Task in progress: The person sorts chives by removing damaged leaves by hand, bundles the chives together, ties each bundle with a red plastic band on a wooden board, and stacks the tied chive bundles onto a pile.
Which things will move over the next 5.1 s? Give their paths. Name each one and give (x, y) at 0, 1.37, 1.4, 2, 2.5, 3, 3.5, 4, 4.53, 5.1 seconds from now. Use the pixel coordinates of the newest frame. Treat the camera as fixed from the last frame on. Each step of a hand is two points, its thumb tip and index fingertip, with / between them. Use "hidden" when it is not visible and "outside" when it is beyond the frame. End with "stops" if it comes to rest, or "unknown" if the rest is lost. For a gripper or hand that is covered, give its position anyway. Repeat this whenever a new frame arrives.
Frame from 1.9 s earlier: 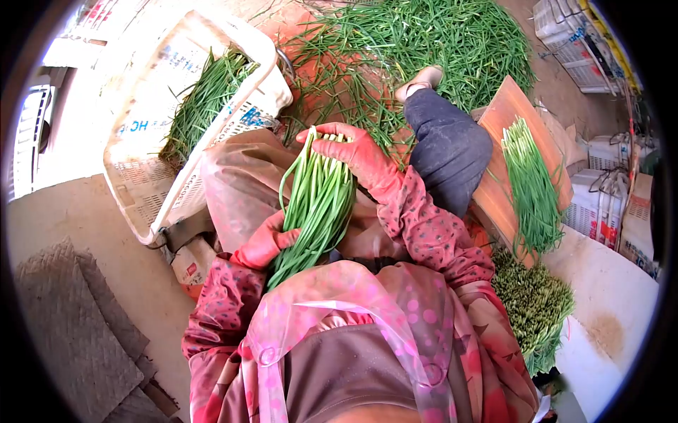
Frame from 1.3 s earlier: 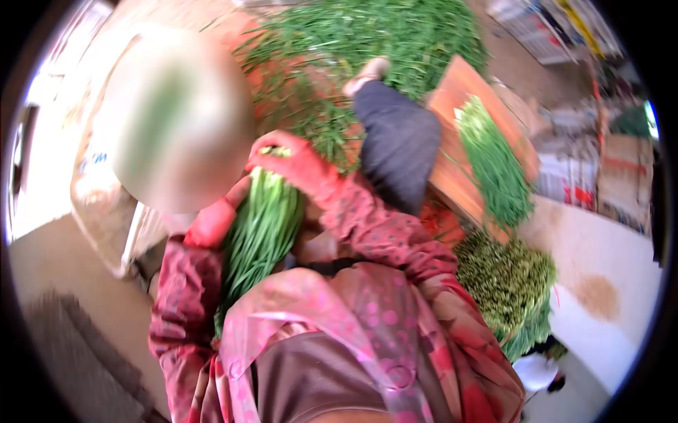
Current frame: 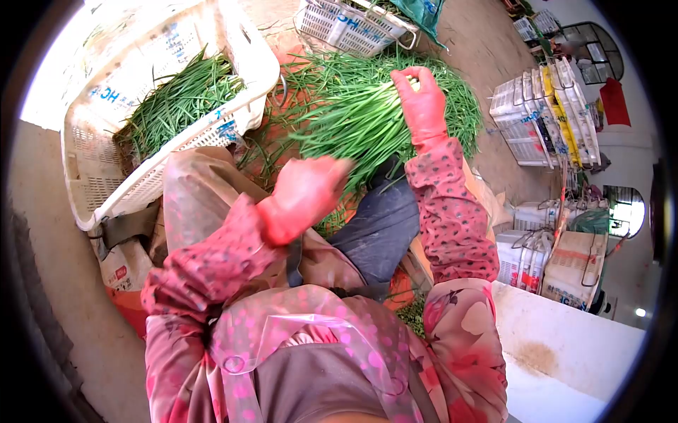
handful of green chives: (358, 125) (335, 133) (332, 132) (336, 125) (326, 153) (319, 159) (284, 183) (229, 227) (229, 238) (189, 168)
left hand: (340, 178)/(347, 168) (369, 161)/(364, 191) (372, 160)/(371, 196) (327, 173)/(345, 184) (321, 213)/(326, 210) (316, 220)/(321, 214) (265, 255)/(267, 245) (213, 312)/(219, 297) (218, 326)/(223, 313) (186, 277)/(192, 265)
right hand: (394, 74)/(404, 76) (382, 100)/(393, 101) (378, 101)/(389, 101) (331, 209)/(331, 203) (328, 214)/(321, 215) (319, 218)/(321, 217) (333, 211)/(321, 220) (255, 189)/(255, 197) (318, 167)/(313, 163) (338, 118)/(332, 112)

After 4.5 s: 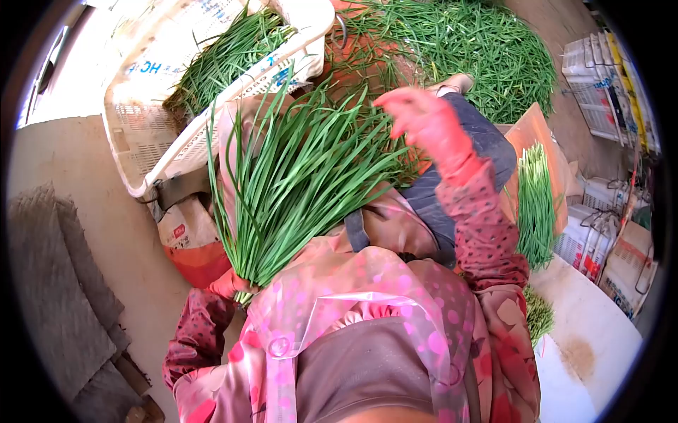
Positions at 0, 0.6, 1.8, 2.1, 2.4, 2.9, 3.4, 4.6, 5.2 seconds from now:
handful of green chives: (291, 190) (241, 119) (247, 105) (322, 145) (290, 147) (269, 158) outside (473, 256) (581, 232)
left hand: (275, 283)/(282, 270) (242, 234)/(249, 221) (246, 214)/(256, 199) (221, 189)/(217, 145) (206, 211)/(199, 173) (168, 183)/(187, 135) outside (482, 240)/(492, 236) (530, 205)/(543, 202)
right hand: (390, 110)/(384, 106) (409, 57)/(401, 51) (424, 91)/(415, 95) (433, 65)/(413, 52) (485, 87)/(475, 76) (296, 143)/(298, 125) (364, 181)/(364, 137) (448, 272)/(472, 239) (570, 252)/(584, 246)

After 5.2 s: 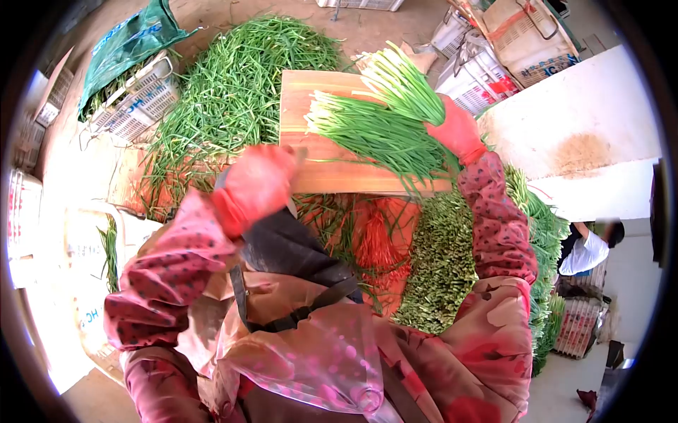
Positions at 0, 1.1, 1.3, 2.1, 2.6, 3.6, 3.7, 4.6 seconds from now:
handful of green chives: (413, 95) (373, 110) (372, 110) (371, 116) (372, 119) (373, 135) stops
bunch of green chives: (376, 132) (376, 132) (376, 132) (370, 139) (369, 138) (374, 146) stops
left hand: (290, 175)/(301, 154) (318, 115)/(314, 113) (263, 115)/(258, 117) (353, 130)/(369, 109) (345, 131)/(360, 114) (339, 137)/(342, 112) (337, 139)/(341, 113) (331, 135)/(344, 103)
right hand: (426, 122)/(435, 96) (375, 127)/(387, 112) (374, 125)/(387, 111) (374, 131)/(364, 101) (352, 104)/(350, 101) (354, 174)/(354, 163) (341, 170)/(339, 160) (345, 160)/(344, 165)

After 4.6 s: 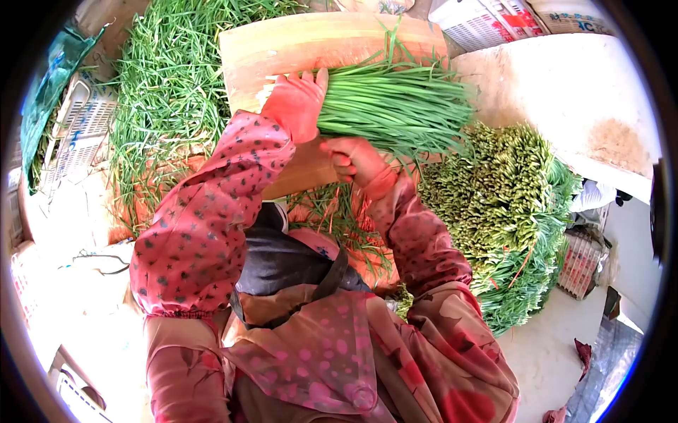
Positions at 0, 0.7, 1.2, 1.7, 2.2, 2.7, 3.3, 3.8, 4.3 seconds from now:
red plastic band: hidden (314, 155) (345, 116) stops
left hand: (304, 111)/(314, 64) (316, 125)/(315, 70) (322, 136)/(316, 71) (315, 61)/(306, 65) (336, 68)/(328, 69) (328, 74)/(328, 71) (328, 75)/(327, 72) (333, 64)/(329, 69) (353, 92)/(331, 52)
right hand: (329, 146)/(329, 154) (330, 138)/(332, 123) (353, 84)/(354, 78) (342, 88)/(347, 85) (341, 80)/(348, 82) (336, 83)/(339, 87) (336, 82)/(340, 88) (331, 81)/(338, 82) (340, 70)/(341, 68)

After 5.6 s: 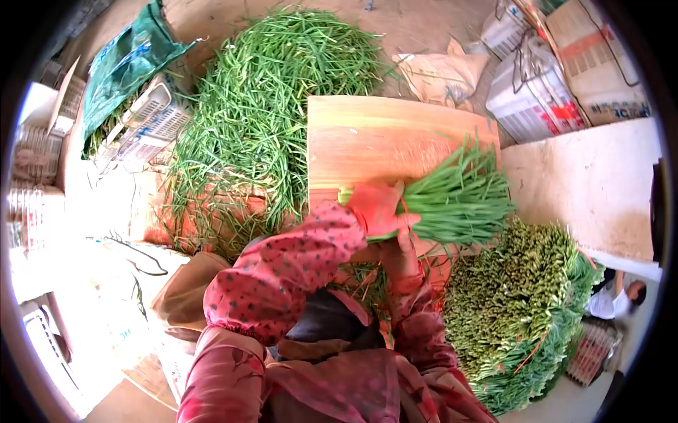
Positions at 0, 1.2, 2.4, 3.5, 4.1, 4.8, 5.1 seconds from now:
handful of green chives: (434, 206) (462, 160) (413, 201) (392, 177) (396, 178) (385, 194) (387, 208)
bunch of green chives: (434, 211) (463, 167) (413, 207) (391, 183) (394, 182) (384, 197) (385, 212)
red plastic band: (405, 206) (429, 246) (397, 212) (372, 168) (378, 168) (377, 198) (376, 213)
left hand: (415, 219)/(400, 184) (409, 193)/(395, 148) (380, 230)/(390, 191) (368, 203)/(364, 185) (368, 207)/(364, 201) (360, 195)/(335, 161) (350, 159)/(331, 135)
right hand: (409, 229)/(386, 212) (388, 222)/(396, 200) (405, 185)/(397, 182) (376, 189)/(393, 145) (377, 198)/(390, 153) (385, 167)/(377, 167) (389, 180)/(380, 180)

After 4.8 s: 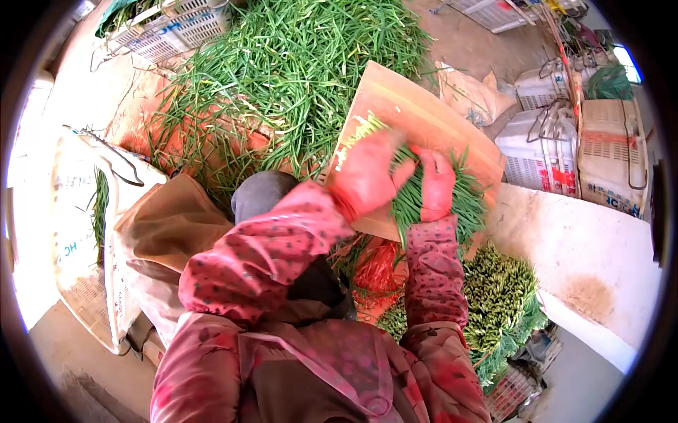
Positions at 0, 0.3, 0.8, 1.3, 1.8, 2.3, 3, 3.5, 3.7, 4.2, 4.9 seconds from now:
handful of green chives: (408, 178) (410, 191) (434, 185) (410, 185) (424, 196) (436, 196) (406, 164) (399, 170) (392, 165) (407, 190) (423, 203)
bunch of green chives: (408, 180) (410, 193) (434, 189) (410, 188) (423, 200) (434, 201) (406, 164) (399, 170) (392, 165) (407, 190) (423, 203)
red plastic band: (412, 177) (410, 190) (441, 190) (403, 181) (420, 174) (398, 188) (380, 246) (361, 261) (358, 263) (349, 289) (347, 300)
left hand: (413, 168)/(396, 129) (411, 134)/(392, 105) (383, 152)/(384, 155) (385, 122)/(380, 108) (399, 171)/(412, 150) (392, 195)/(388, 175) (406, 200)/(404, 165) (371, 207)/(378, 179) (368, 209)/(374, 179) (362, 231)/(374, 214) (376, 252)/(389, 227)
right hand: (426, 154)/(417, 151) (435, 167)/(425, 163) (480, 171)/(469, 167) (433, 161)/(424, 160) (449, 162)/(438, 160) (411, 238)/(399, 228) (388, 218)/(417, 185) (530, 171)/(534, 159) (543, 236)/(564, 210) (616, 176)/(628, 149) (625, 150)/(618, 122)

